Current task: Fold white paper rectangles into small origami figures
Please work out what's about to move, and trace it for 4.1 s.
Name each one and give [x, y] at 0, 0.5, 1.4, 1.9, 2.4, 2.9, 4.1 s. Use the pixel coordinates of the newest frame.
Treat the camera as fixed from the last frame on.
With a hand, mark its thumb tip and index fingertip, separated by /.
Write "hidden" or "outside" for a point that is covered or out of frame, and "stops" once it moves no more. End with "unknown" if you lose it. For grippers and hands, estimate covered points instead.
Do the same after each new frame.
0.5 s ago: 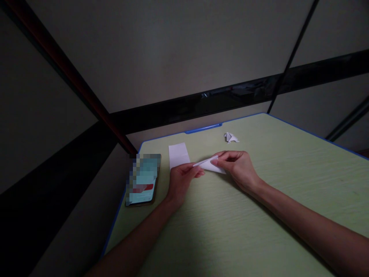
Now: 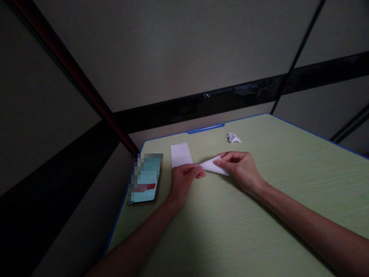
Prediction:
white folding paper: [213, 166] [213, 166] [216, 169] [214, 177] [212, 176] [212, 178] [212, 170]
left hand: [202, 167]/[204, 169] [202, 167]/[204, 170] [206, 171]/[207, 176] [212, 176]/[214, 184] [211, 175]/[212, 185] [214, 186]/[212, 192] [209, 176]/[210, 185]
right hand: [214, 162]/[220, 164] [214, 162]/[219, 162] [213, 164]/[219, 165] [208, 171]/[216, 172] [207, 170]/[211, 176] [208, 171]/[213, 178] [210, 177]/[211, 171]

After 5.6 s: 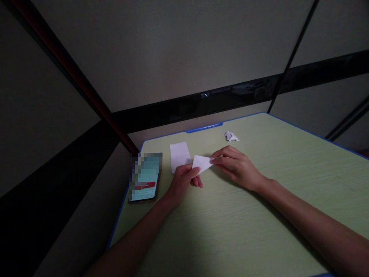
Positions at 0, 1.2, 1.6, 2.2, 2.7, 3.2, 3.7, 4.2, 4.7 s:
white folding paper: [201, 164] [210, 178] [211, 170] [209, 166] [206, 179] [194, 172] [201, 177] [207, 166] [208, 169]
left hand: [200, 168]/[198, 182] [205, 172]/[207, 177] [198, 168]/[201, 173] [201, 165]/[201, 166] [200, 166]/[194, 178] [181, 160]/[179, 173] [194, 163]/[189, 177] [200, 164]/[206, 169] [199, 164]/[206, 158]
right hand: [216, 166]/[209, 167] [210, 170]/[211, 176] [215, 163]/[215, 168] [215, 160]/[215, 164] [208, 172]/[210, 179] [213, 173]/[216, 179] [208, 174]/[212, 178] [212, 162]/[217, 169] [211, 163]/[216, 171]

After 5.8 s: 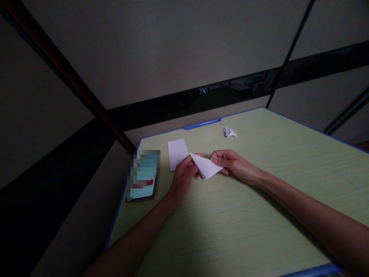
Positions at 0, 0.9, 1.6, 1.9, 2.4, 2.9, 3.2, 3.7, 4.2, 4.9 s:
left hand: [200, 165]/[206, 157] [205, 166]/[205, 162] [197, 167]/[198, 165] [197, 166]/[196, 166] [197, 167]/[195, 171] [195, 169]/[193, 172] [193, 169]/[194, 173] [201, 169]/[193, 169] [204, 172]/[198, 172] [205, 171]/[199, 167]
right hand: [210, 159]/[215, 167] [209, 167]/[215, 165] [215, 160]/[211, 163] [214, 162]/[209, 159] [217, 160]/[213, 163] [217, 160]/[215, 166] [220, 163]/[215, 170] [219, 166]/[219, 166] [209, 161]/[210, 168] [207, 165]/[208, 168]

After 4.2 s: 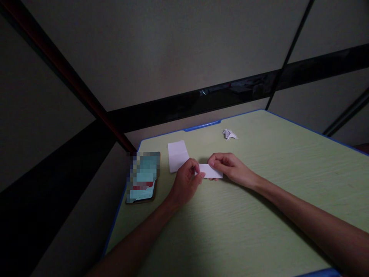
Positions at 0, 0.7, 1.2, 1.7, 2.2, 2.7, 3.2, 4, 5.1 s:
white folding paper: [209, 172] [207, 171] [209, 173] [208, 174] [206, 165] stops
left hand: [204, 174]/[198, 174] [205, 173]/[199, 169] [209, 174]/[205, 168] [205, 168]/[201, 175] [201, 166]/[200, 166] [194, 168]/[203, 169] [197, 164]/[198, 159] [203, 165]/[199, 170] [202, 164]/[199, 171]
right hand: [208, 163]/[210, 170] [207, 167]/[207, 170] [208, 168]/[212, 173] [206, 168]/[209, 174] [209, 164]/[211, 164] [214, 155]/[209, 149] [209, 166]/[209, 153] [206, 173]/[206, 162] [208, 170]/[208, 156]

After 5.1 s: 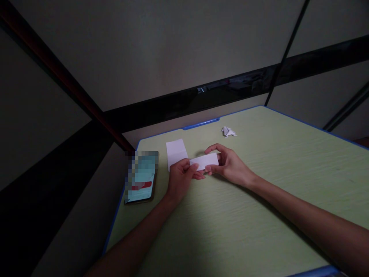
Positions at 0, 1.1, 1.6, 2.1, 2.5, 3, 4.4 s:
left hand: [201, 162]/[197, 170] [196, 162]/[189, 151] [200, 169]/[202, 169] [194, 167]/[196, 170] [182, 162]/[186, 166] [192, 160]/[190, 172] [191, 159]/[194, 168]
right hand: [207, 169]/[207, 154] [216, 162]/[204, 161] [210, 166]/[209, 171] [212, 160]/[212, 167] [217, 156]/[218, 164] [211, 162]/[211, 170] [207, 160]/[212, 168]

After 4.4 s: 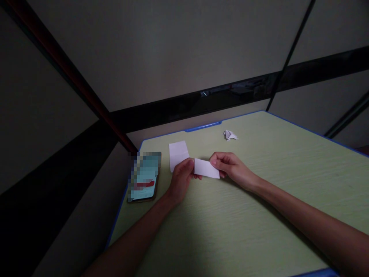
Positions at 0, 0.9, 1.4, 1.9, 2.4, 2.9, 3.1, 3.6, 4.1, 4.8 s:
white folding paper: [206, 168] [212, 170] [204, 174] [201, 168] [207, 165] [209, 178] [209, 166] stops
left hand: [193, 160]/[197, 169] [201, 168]/[204, 164] [200, 166]/[195, 174] [190, 159]/[191, 168] [198, 164]/[198, 171] [205, 170]/[202, 177] [207, 171]/[206, 172] [200, 165]/[196, 172] [196, 167]/[198, 163] [195, 170]/[195, 168]
right hand: [209, 161]/[214, 169] [210, 160]/[217, 166] [208, 171]/[206, 170] [207, 164]/[216, 171] [212, 155]/[219, 163] [205, 173]/[209, 178] [208, 163]/[208, 165] [209, 168]/[211, 171] [215, 163]/[209, 162] [217, 164]/[216, 166]

